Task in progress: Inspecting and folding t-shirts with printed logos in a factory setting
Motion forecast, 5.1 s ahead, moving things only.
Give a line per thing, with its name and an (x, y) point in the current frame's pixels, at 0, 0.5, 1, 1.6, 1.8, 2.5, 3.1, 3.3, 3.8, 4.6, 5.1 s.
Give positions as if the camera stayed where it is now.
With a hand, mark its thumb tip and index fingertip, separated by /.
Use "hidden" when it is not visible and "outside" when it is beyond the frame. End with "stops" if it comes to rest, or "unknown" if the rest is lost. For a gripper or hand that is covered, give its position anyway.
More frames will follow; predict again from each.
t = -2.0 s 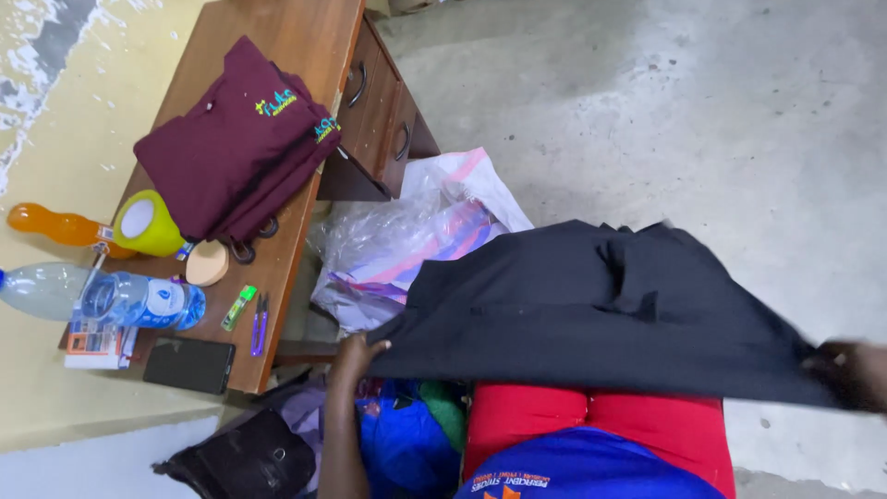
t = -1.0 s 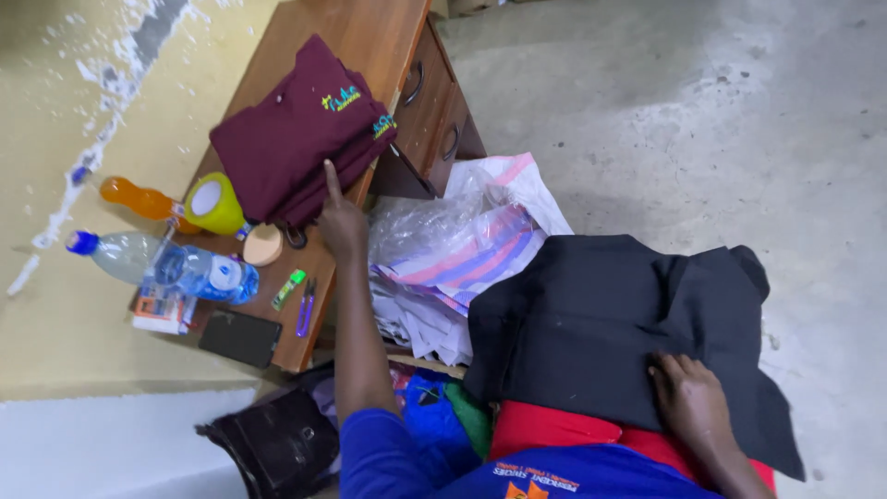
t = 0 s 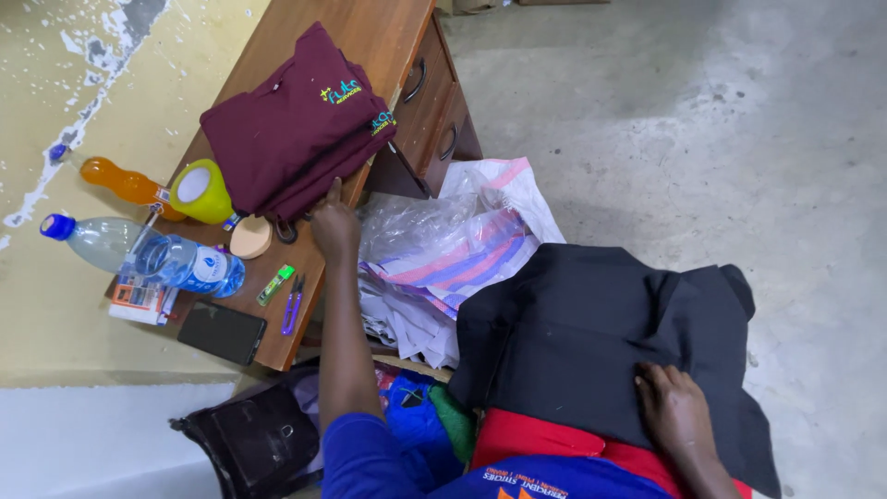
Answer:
black t-shirt with logo: (610, 349) (611, 351) (611, 348) (621, 355) (639, 355) (629, 342) (620, 340) (630, 335) (631, 341) (616, 345) (609, 352)
left hand: (336, 204)/(336, 176) (338, 203)/(343, 180) (384, 213)/(381, 207) (656, 307)/(643, 287) (683, 293)/(684, 266) (639, 387)/(672, 404) (641, 356)/(636, 339) (654, 339)/(662, 329) (656, 325)/(687, 314) (644, 423)/(681, 423) (329, 289)/(331, 298)
right hand: (638, 381)/(640, 368) (638, 379)/(640, 365) (638, 380)/(639, 366) (688, 367)/(668, 369) (707, 378)/(681, 376) (755, 407)/(726, 399) (735, 387)/(732, 394) (764, 371)/(783, 370) (691, 353)/(706, 316) (693, 341)/(709, 358) (716, 331)/(707, 327)

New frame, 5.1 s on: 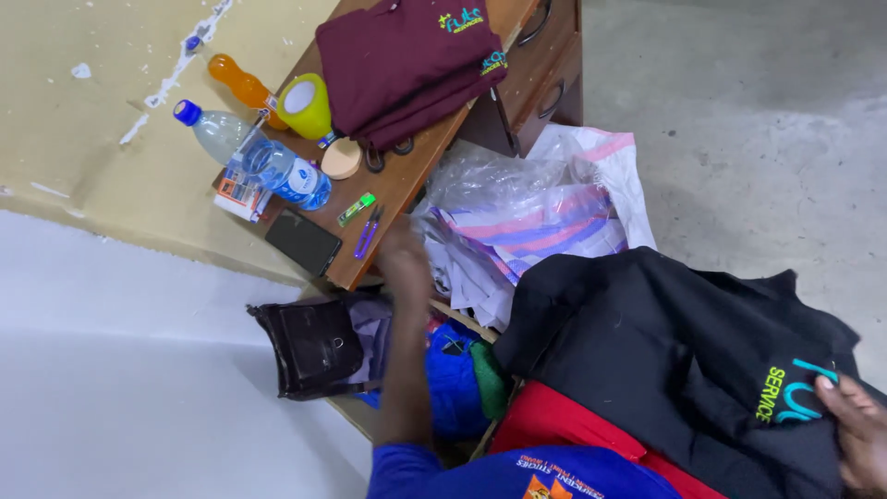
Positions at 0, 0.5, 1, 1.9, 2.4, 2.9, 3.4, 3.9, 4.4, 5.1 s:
black t-shirt with logo: (679, 363) (687, 360) (690, 346) (711, 341) (714, 340) (712, 340) (713, 339) (712, 340) (707, 341) (699, 344)
green lighter: (356, 209) (368, 172) (711, 375) (727, 369) (735, 363) (733, 358) (731, 367) (728, 377) (721, 382) (721, 385)
left hand: (406, 227)/(406, 236) (367, 183)/(368, 177) (712, 383)/(726, 369) (740, 352)/(715, 378) (747, 345)/(723, 375) (746, 338)/(722, 369) (746, 350)/(719, 378) (748, 362)/(720, 389) (739, 364)/(713, 392) (737, 366)/(716, 393)
right hand: (823, 378)/(812, 369) (745, 400)/(765, 357) (760, 400)/(781, 388) (776, 380)/(791, 382) (773, 382)/(788, 386) (770, 381)/(787, 387) (783, 380)/(795, 382) (787, 380)/(799, 381) (747, 389)/(773, 369) (748, 408)/(766, 374)

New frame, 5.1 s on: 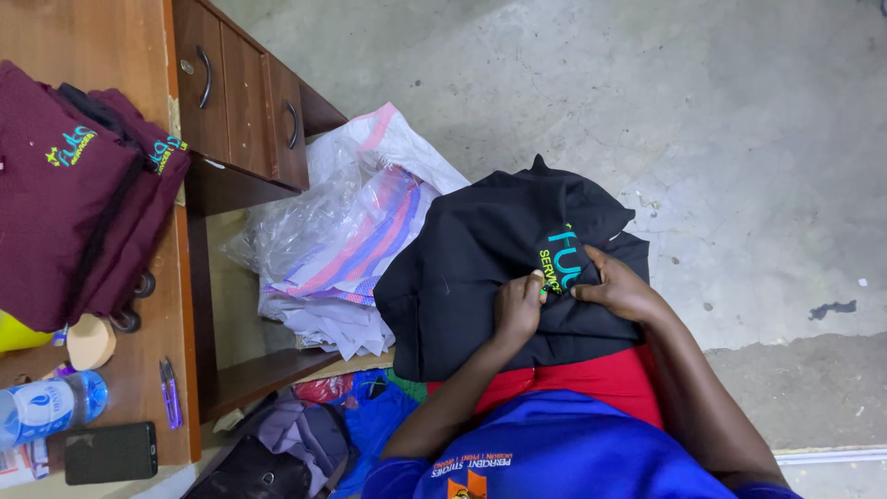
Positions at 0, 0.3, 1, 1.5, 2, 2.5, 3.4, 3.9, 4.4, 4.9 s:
black t-shirt with logo: (510, 270) (510, 271) (510, 270) (525, 282) (541, 282) (531, 280) stops
green lighter: (542, 291) (542, 290) (546, 291) (607, 402) (585, 288) (553, 281) (558, 288) (558, 285) hidden hidden
left hand: (539, 271)/(543, 300) (540, 270)/(545, 299) (541, 271)/(547, 300) (612, 404)/(615, 394) (580, 292)/(589, 314) (549, 262)/(553, 293) (556, 270)/(553, 302) (559, 272)/(554, 297) (561, 277)/(556, 300) (564, 279)/(559, 304)
right hand: (568, 294)/(564, 258) (572, 294)/(564, 258) (581, 291)/(571, 257) (598, 260)/(591, 250) (600, 259)/(594, 265) (584, 259)/(576, 260) (586, 254)/(578, 255) stops

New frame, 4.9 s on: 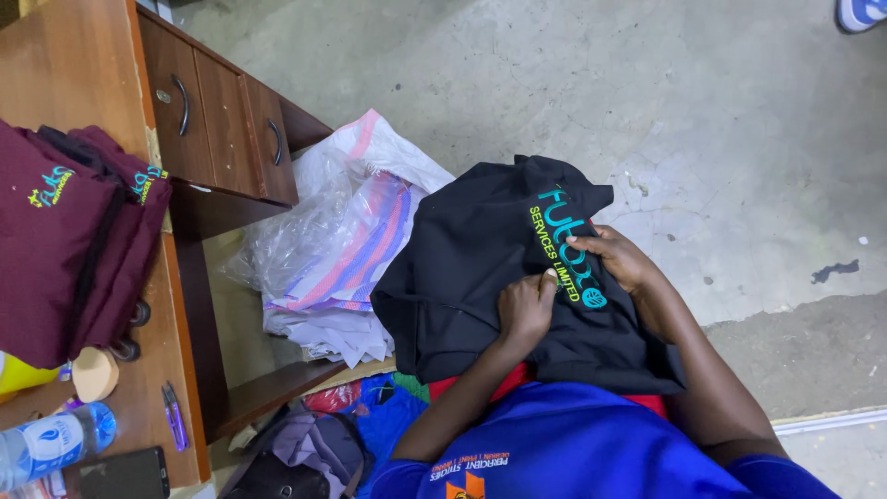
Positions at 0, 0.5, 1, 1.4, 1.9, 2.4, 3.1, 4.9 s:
green lighter: hidden hidden (528, 215) (630, 298) (499, 206) (537, 250) (550, 244) (120, 434)
left hand: (550, 270)/(549, 295) (562, 279)/(555, 301) (544, 205)/(547, 201) (631, 290)/(626, 274) (485, 193)/(505, 210) (532, 221)/(535, 253) (554, 237)/(550, 262) (169, 404)/(139, 411)
right hand: (566, 238)/(560, 241) (567, 237)/(559, 240) (584, 218)/(566, 227) (603, 228)/(589, 247) (586, 225)/(569, 227) (575, 235)/(575, 228) (579, 229)/(577, 222) (602, 272)/(581, 240)

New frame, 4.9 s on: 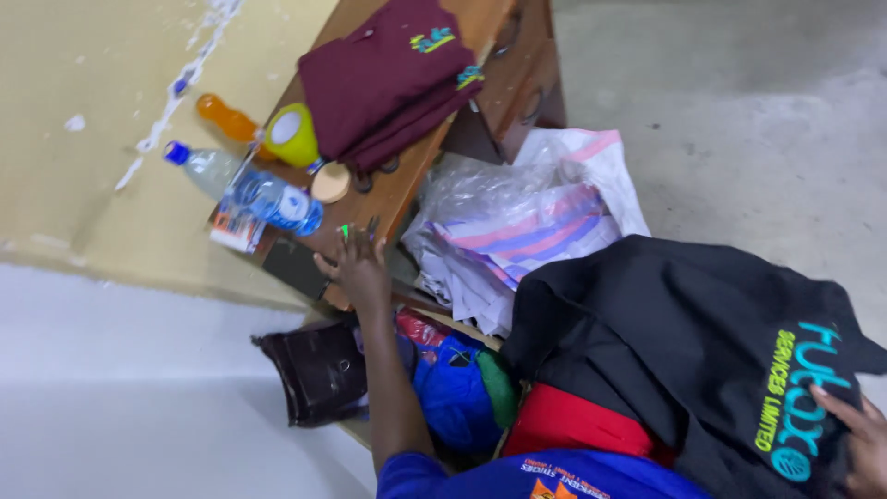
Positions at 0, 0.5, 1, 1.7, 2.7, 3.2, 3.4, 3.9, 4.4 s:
black t-shirt with logo: (686, 358) (717, 368) (722, 357) stops
purple thread snips: (369, 236) (610, 343) (711, 404) (712, 403) (726, 398) (720, 399) (718, 399) (721, 398) (726, 395)
left hand: (381, 240)/(363, 229) (620, 337)/(634, 302) (732, 409)/(752, 380) (741, 409)/(753, 382) (745, 402)/(757, 381) (754, 404)/(761, 377) (753, 402)/(760, 378) (758, 404)/(768, 380) (753, 399)/(764, 379)
right hand: (814, 434)/(814, 387) (787, 403)/(794, 385) (796, 397)/(787, 381) (791, 397)/(785, 379) (795, 397)/(788, 382) stops

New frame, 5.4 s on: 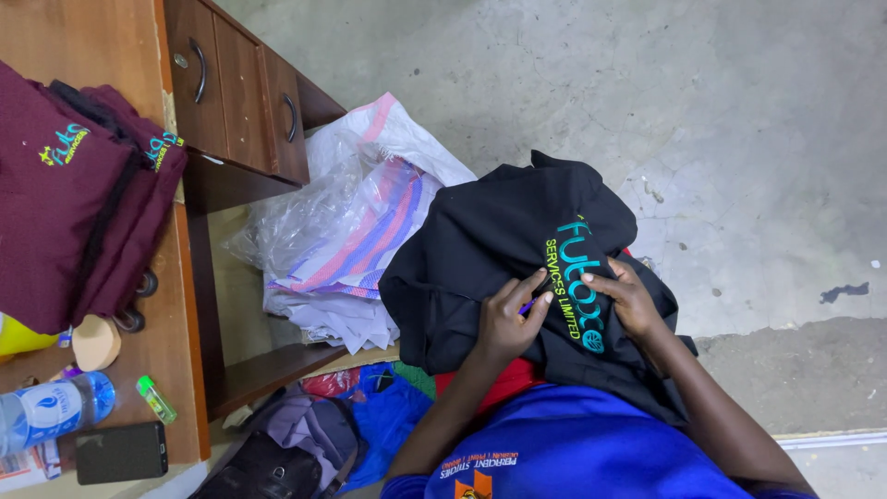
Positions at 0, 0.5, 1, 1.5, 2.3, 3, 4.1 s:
purple thread snips: (527, 306) (528, 306) (530, 300) (521, 291) (320, 332) (157, 364) hidden
left hand: (552, 293)/(550, 270) (552, 293)/(549, 270) (549, 291)/(548, 270) (542, 285)/(534, 256) (328, 300)/(293, 298) (304, 308)/(304, 289) (77, 230)/(47, 195)
right hand: (581, 279)/(575, 265) (581, 278)/(574, 264) (582, 279)/(574, 266) (618, 258)/(611, 247) (622, 227)/(630, 196) (628, 396)/(605, 327) (546, 309)/(537, 300)

